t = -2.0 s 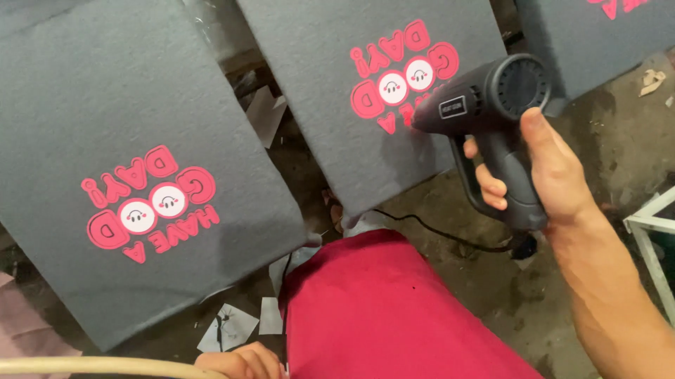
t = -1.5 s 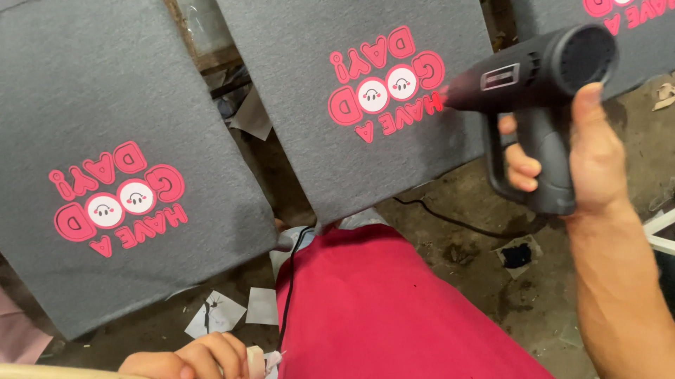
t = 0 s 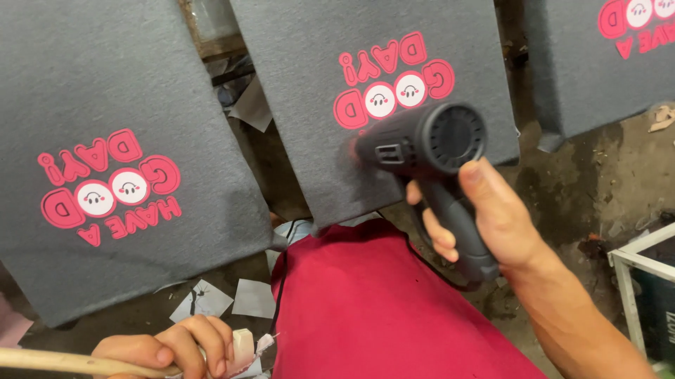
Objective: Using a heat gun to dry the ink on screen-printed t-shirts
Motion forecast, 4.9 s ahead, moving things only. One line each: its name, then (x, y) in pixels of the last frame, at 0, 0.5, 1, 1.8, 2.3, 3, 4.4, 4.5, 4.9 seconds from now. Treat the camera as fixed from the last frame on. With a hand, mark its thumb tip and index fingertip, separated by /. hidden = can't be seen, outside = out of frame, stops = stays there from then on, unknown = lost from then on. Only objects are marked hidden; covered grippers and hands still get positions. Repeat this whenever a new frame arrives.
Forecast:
black heat gun: (427, 153) (555, 70) (456, 100) (514, 72) (540, 51) (385, 95) (427, 26) (405, 40) (401, 21)
cream extension cord with socket: (241, 350) (240, 351) (246, 351) (251, 350) (252, 355) (253, 365) (243, 371) (243, 368) (230, 337)
left hand: (167, 352)/outside (163, 357)/outside (174, 362)/outside (180, 359)/outside (179, 367)/outside outside outside outside (137, 362)/(186, 341)
right hand: (466, 166)/(414, 176) (615, 70)/(525, 97) (500, 103)/(437, 139) (565, 76)/(490, 107) (597, 48)/(508, 71) (424, 93)/(383, 130) (468, 8)/(413, 65) (447, 30)/(397, 97) (444, 13)/(385, 84)

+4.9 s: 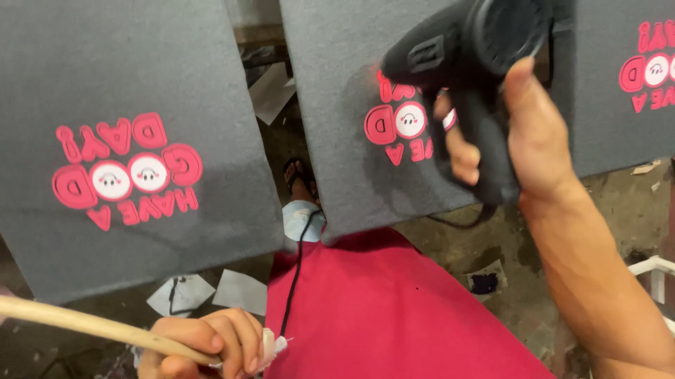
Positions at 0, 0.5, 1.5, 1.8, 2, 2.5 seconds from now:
black heat gun: (471, 61) (585, 50) (520, 58) (543, 39) (467, 42) (539, 80)
cream extension cord with socket: (264, 347) (214, 295) (198, 279) (217, 286) (224, 293) (306, 343)
left hand: (172, 366)/(220, 348) (96, 290)/(163, 290) (83, 261)/(145, 264) (115, 267)/(166, 273) (118, 274)/(172, 279) (222, 323)/(264, 319)
right hand: (524, 65)/(437, 114) (649, 56)/(548, 78) (571, 67)/(488, 88) (599, 47)/(508, 69) (515, 47)/(432, 83) (585, 90)/(489, 122)

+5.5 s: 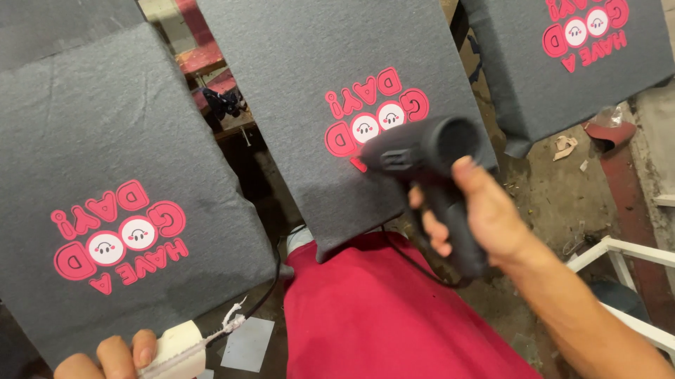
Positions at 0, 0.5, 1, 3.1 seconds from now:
black heat gun: (432, 160) (521, 90) (393, 154) (409, 67)
right hand: (461, 157)/(415, 202) (558, 71)/(495, 104) (422, 143)/(385, 198) (435, 48)/(406, 73)

